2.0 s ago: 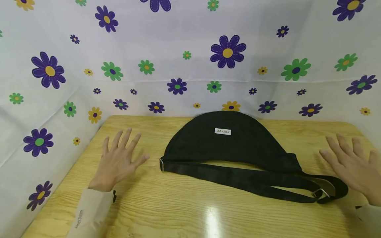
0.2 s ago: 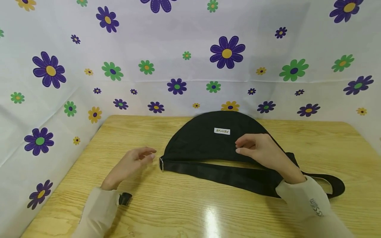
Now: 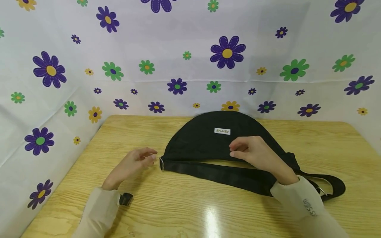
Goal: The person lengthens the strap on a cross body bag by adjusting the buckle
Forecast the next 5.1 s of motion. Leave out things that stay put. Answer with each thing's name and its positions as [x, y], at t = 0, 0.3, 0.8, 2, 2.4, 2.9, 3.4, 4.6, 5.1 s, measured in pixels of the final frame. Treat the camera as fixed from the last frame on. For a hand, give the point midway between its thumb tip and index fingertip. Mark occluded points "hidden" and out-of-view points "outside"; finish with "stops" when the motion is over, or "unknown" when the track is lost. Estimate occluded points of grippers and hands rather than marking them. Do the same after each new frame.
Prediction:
left hand: [158, 153] [160, 154] [162, 156] [164, 156] [166, 156] [165, 157] [166, 155] [172, 156] [173, 154]
right hand: [230, 150] [221, 154] [209, 158] [186, 166] [182, 166] [181, 163] [180, 161] [181, 159] [181, 157]

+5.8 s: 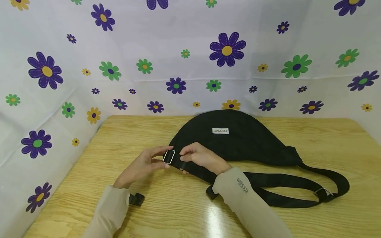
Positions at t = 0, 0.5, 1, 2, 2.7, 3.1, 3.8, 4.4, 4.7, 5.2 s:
right hand: [181, 159] [177, 157] [178, 158] [179, 159] [189, 162] [193, 161] [181, 156] [179, 153] [179, 150] [174, 154]

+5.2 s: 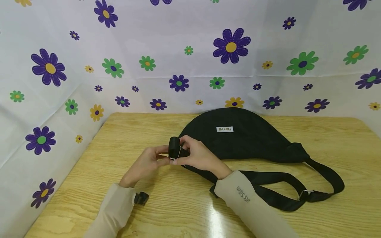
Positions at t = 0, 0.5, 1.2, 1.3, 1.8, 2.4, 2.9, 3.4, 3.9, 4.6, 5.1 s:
left hand: [177, 154] [177, 154] [178, 154] [178, 154] [172, 152] [168, 151] [185, 152] [198, 152] [202, 154] stops
right hand: [176, 152] [174, 154] [179, 154] [179, 154] [195, 151] [202, 153] [202, 153] [201, 153] [201, 156] [211, 157] [213, 159]

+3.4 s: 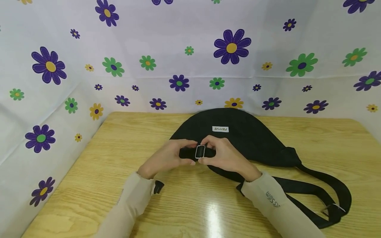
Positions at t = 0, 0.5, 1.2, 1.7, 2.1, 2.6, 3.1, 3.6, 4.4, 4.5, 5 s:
right hand: [201, 153] [200, 155] [211, 157] [213, 159] [212, 159] [209, 158] [206, 154] [210, 157] stops

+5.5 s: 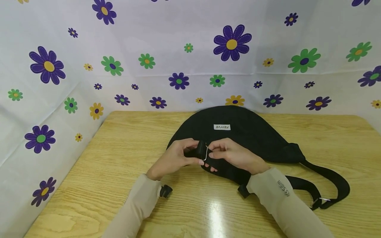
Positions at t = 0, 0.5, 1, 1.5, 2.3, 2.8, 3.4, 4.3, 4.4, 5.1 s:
left hand: [206, 154] [201, 149] [207, 158] [204, 155] [203, 155] [198, 157] [199, 154] [198, 154] [197, 153] [184, 151]
right hand: [209, 156] [213, 158] [211, 156] [210, 155] [210, 153] [209, 151] [201, 149] [206, 152] [208, 152] [217, 153]

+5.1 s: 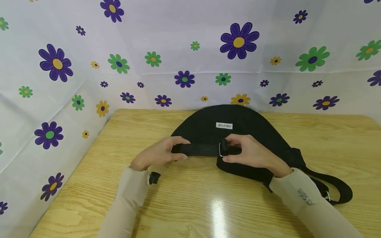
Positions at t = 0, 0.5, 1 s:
left hand: [189, 150] [182, 150] [182, 156]
right hand: [223, 152] [230, 155] [245, 160]

